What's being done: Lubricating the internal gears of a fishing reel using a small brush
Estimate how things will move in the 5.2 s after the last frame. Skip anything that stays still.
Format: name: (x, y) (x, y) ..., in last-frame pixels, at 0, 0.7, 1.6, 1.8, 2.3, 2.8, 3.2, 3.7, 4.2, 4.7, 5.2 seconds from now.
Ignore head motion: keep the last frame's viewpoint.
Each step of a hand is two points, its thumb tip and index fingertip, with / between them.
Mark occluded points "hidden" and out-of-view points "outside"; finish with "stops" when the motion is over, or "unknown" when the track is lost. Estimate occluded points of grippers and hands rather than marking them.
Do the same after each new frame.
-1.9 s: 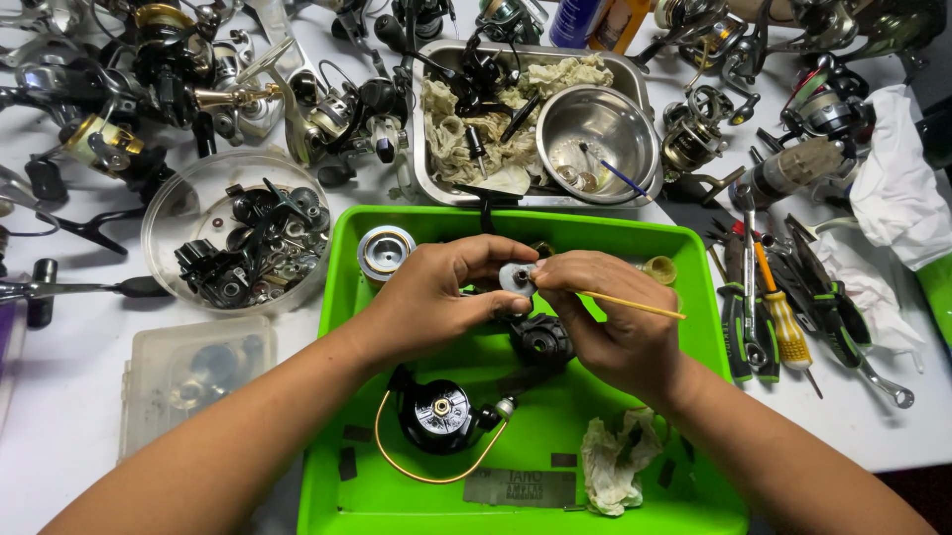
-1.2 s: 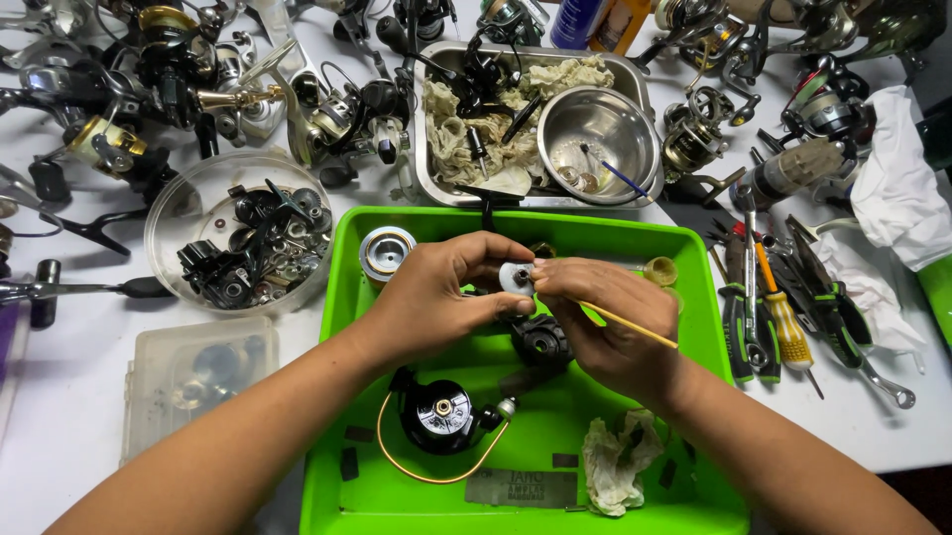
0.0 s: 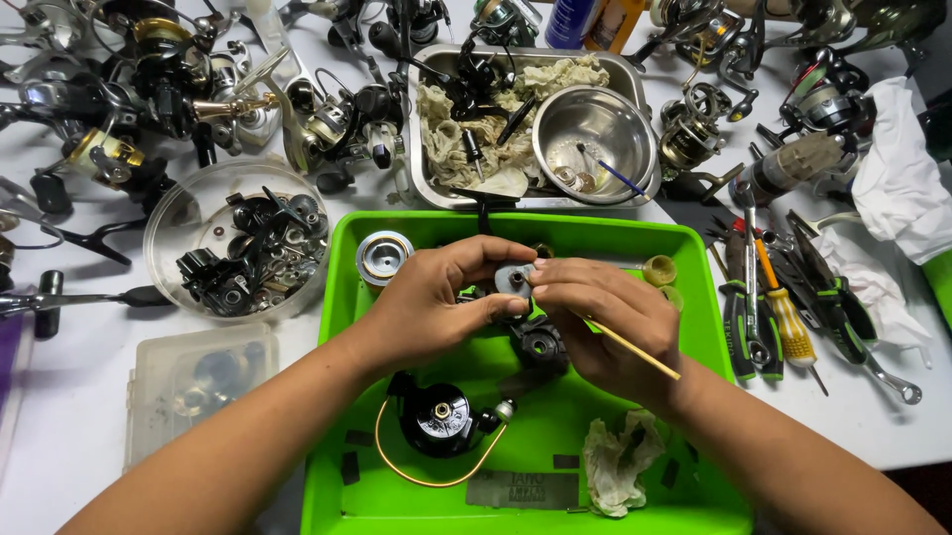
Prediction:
thin yellow-handled brush: (610, 334) (614, 256) (608, 284) (613, 293) (614, 266) (603, 320) (600, 327) (605, 265) (601, 285) (591, 333) (600, 307)
left hand: (523, 307)/(534, 250) (526, 306)/(535, 260) (515, 296)/(533, 268) (519, 298)/(530, 264) (525, 295)/(535, 257) (525, 301)/(529, 252) (521, 302)/(529, 252) (522, 304)/(537, 255) (522, 304)/(529, 255) (523, 318)/(525, 271) (520, 316)/(525, 266)
right hand: (536, 296)/(531, 300) (547, 275)/(551, 263) (545, 279)/(539, 276) (542, 285)/(540, 281) (543, 279)/(543, 271) (538, 286)/(530, 293) (534, 302)/(520, 303) (541, 278)/(541, 272) (537, 280)/(538, 273) (542, 308)/(527, 307) (534, 302)/(527, 300)

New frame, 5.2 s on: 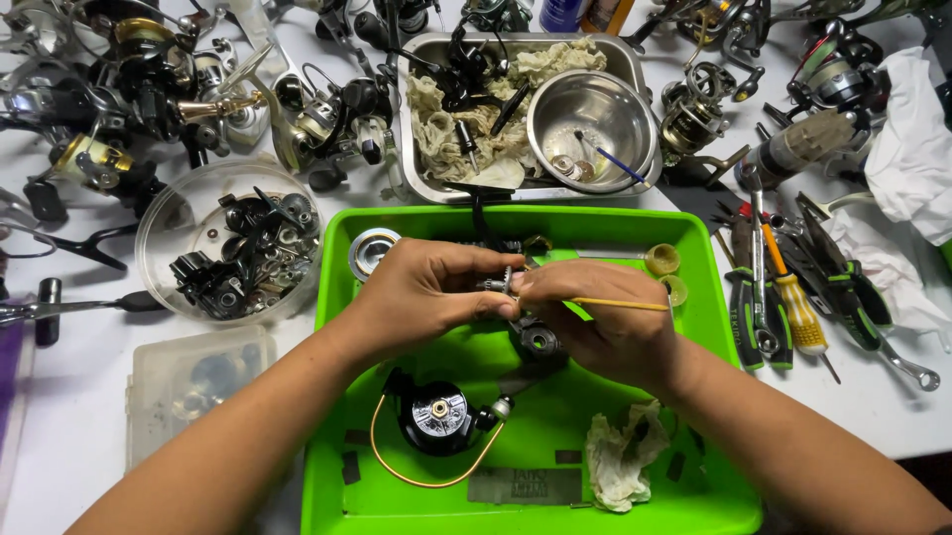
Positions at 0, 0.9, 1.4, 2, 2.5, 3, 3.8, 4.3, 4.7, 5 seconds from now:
thin yellow-handled brush: (595, 302) (589, 228) (603, 240) (622, 243) (615, 245) (619, 247) (617, 266) (618, 254) (614, 256) (610, 259)
left hand: (516, 312)/(520, 260) (515, 307)/(526, 270) (518, 304)/(521, 255) (523, 302)/(521, 244) (522, 298)/(518, 239) (520, 298)/(517, 236) (518, 303)/(518, 247) stops
right hand: (527, 298)/(520, 296) (539, 261)/(532, 255) (542, 260)/(538, 251) (547, 260)/(547, 253) (546, 261)/(546, 252) (544, 266)/(555, 253) (530, 272)/(543, 267) (536, 268)/(548, 264) stops

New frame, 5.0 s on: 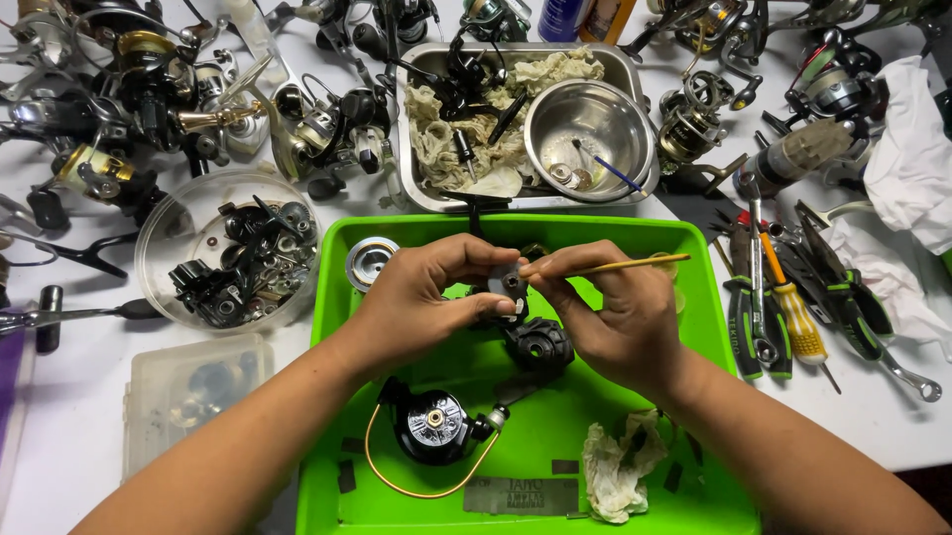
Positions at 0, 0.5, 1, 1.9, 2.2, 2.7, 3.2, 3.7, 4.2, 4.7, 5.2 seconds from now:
thin yellow-handled brush: (605, 267) (610, 268) (606, 264) (603, 270) (598, 277) (603, 282) (597, 283) (599, 274) (598, 275) (595, 287) (600, 263)
left hand: (511, 306)/(516, 255) (513, 308)/(520, 256) (514, 311)/(521, 259) (517, 315)/(524, 266) (516, 315)/(521, 263) (514, 311)/(520, 260) (513, 310)/(520, 264) (516, 305)/(524, 252) (518, 304)/(529, 250) (507, 285)/(526, 251) (512, 294)/(525, 247)
right hand: (531, 275)/(540, 274) (534, 276)/(544, 274) (535, 277)/(545, 275) (535, 281)/(542, 277) (531, 279)/(538, 280) (530, 284)/(539, 283) (529, 285)/(538, 286) (532, 277)/(540, 281) (532, 280)/(538, 284) (532, 292)/(539, 296) (536, 280)/(544, 275)

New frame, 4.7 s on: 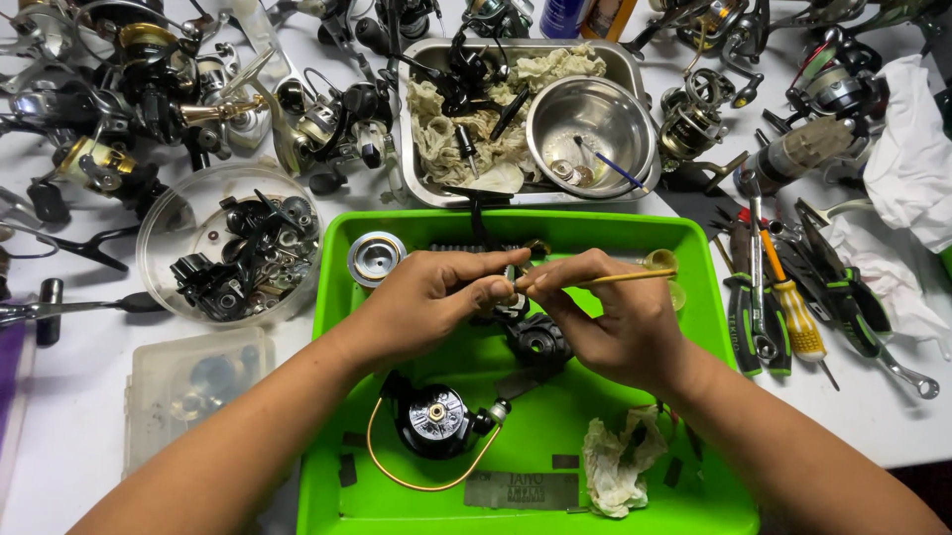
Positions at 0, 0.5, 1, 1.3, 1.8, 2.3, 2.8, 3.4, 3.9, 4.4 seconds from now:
thin yellow-handled brush: (598, 281) (603, 257) (600, 250) (601, 246) (603, 241) (614, 246) (617, 260) (621, 296) (615, 312) (614, 317)
left hand: (509, 279)/(529, 245) (514, 288)/(528, 241) (517, 303)/(521, 244) (516, 307)/(521, 252) (515, 301)/(520, 246) (510, 298)/(521, 248) (500, 285)/(520, 250) (496, 294)/(514, 256) (503, 300)/(506, 254) (520, 306)/(514, 258)
right hand: (535, 286)/(542, 289) (539, 274)/(547, 269) (538, 271)/(547, 265) (538, 268)/(547, 262) (544, 256)/(551, 248) (546, 264)/(557, 255) (543, 274)/(558, 266) (547, 288)/(568, 286) (530, 286)/(557, 292) (532, 281)/(559, 298)

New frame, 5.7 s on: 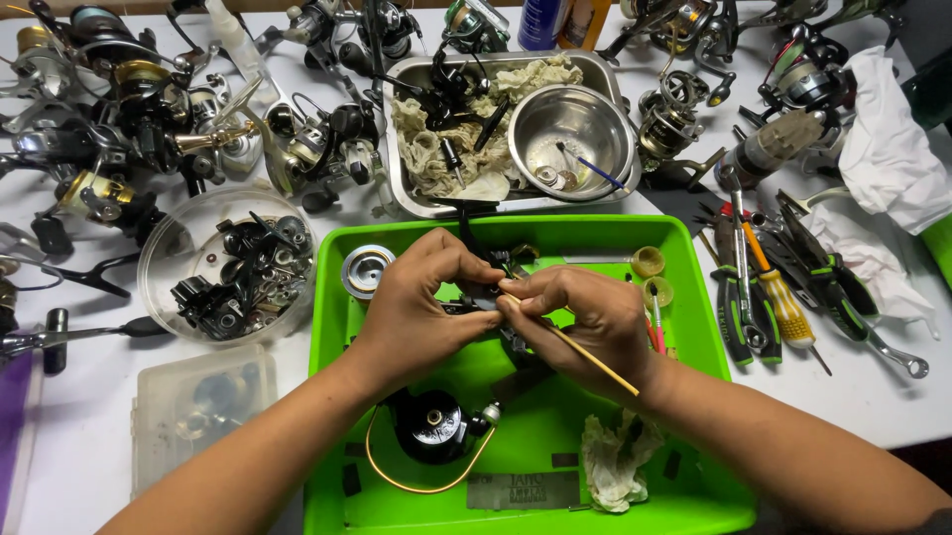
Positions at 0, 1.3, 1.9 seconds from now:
small silver drive gear with shaft: (483, 291) (490, 267) (489, 254)
thin yellow-handled brush: (573, 345) (654, 214) (596, 345)
left hand: (510, 311)/(495, 276) (492, 285)/(502, 234) (481, 273)/(496, 232)
right hand: (505, 299)/(529, 315) (582, 240)/(576, 200) (616, 391)/(584, 328)

